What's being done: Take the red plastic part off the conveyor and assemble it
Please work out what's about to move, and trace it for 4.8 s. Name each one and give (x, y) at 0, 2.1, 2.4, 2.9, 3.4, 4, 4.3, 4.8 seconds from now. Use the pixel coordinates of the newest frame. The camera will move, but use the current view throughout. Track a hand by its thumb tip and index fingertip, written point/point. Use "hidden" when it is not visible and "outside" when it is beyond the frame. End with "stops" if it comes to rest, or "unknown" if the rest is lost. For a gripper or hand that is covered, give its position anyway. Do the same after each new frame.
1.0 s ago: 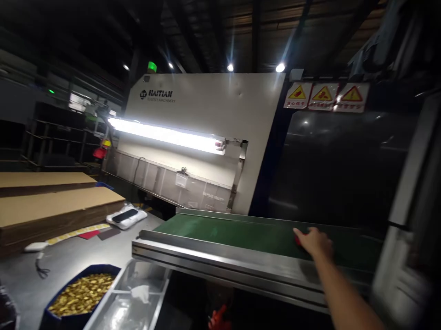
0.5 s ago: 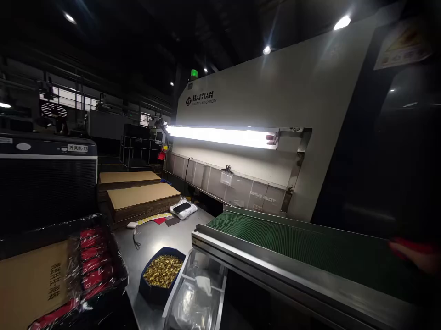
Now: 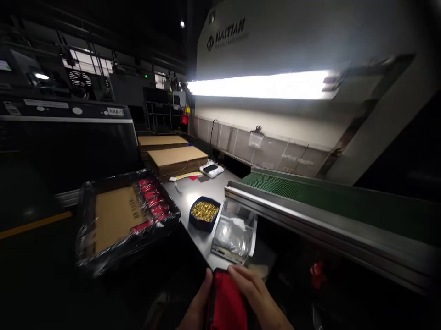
red and black plastic housing: (227, 301) (218, 325) (220, 329) outside (212, 327) (211, 326) outside outside
beige half-round scraper: (258, 271) hidden hidden hidden (281, 312) (261, 266) (261, 267) (263, 270)
left hand: (216, 275)/(235, 285) (209, 293)/(223, 293) (206, 288)/(232, 307) (207, 293)/(214, 327) (194, 285)/(221, 289) (193, 283)/(225, 299) (202, 304)/(219, 290) outside/(227, 312)

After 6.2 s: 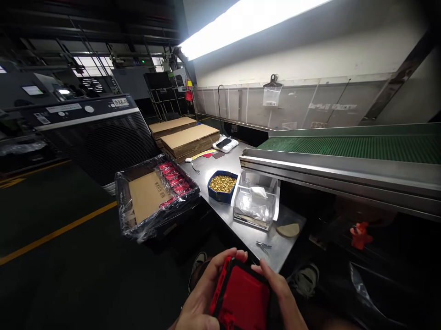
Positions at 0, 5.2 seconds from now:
red and black plastic housing: (241, 297) (220, 312)
small metal nail clipper: (263, 246) (262, 269)
left hand: (214, 323)/(235, 254) (207, 263)/(231, 276)
right hand: (256, 309)/(263, 260) (262, 278)/(263, 272)

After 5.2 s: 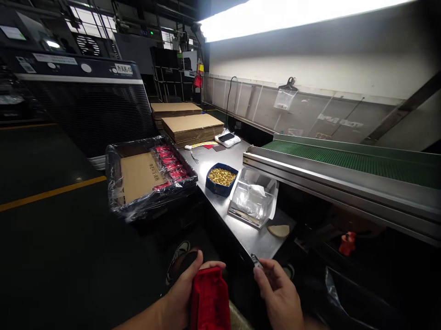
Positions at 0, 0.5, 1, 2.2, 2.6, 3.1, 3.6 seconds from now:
red and black plastic housing: (210, 299) (217, 310) (221, 313) (225, 323) (224, 326) (227, 325) (221, 296)
small metal nail clipper: (256, 262) hidden hidden (233, 293) (232, 297) (236, 290) (258, 243)
left hand: (203, 251)/(223, 266) (210, 255)/(233, 274) (213, 257)/(236, 274) (218, 260)/(241, 286) (219, 260)/(245, 290) (222, 261)/(242, 292) (205, 253)/(217, 267)

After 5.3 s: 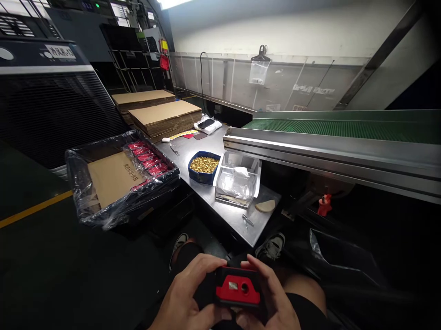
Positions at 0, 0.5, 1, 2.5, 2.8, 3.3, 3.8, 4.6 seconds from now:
red and black plastic housing: (238, 286) (243, 286) (240, 284) (238, 319) (242, 321) (245, 322) (243, 324) (246, 317)
left hand: (232, 301)/(229, 269) (232, 300)/(228, 265) (232, 305)/(227, 272) (243, 287)/(229, 315) (242, 296)/(231, 319) outside (237, 283)/(225, 319) outside/(249, 282)

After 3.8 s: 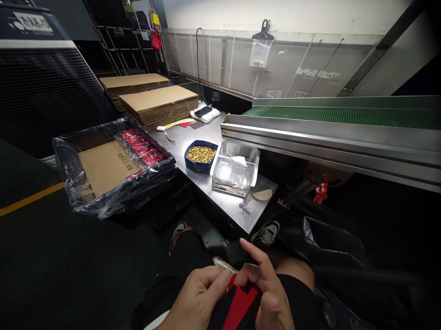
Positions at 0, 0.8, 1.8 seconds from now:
red and black plastic housing: (238, 304) (240, 298) (228, 293)
left hand: (233, 268)/(220, 300) (253, 327)/(244, 266) (231, 325)/(224, 253)
right hand: (279, 298)/(242, 241) (292, 308)/(244, 243) (254, 309)/(242, 266)

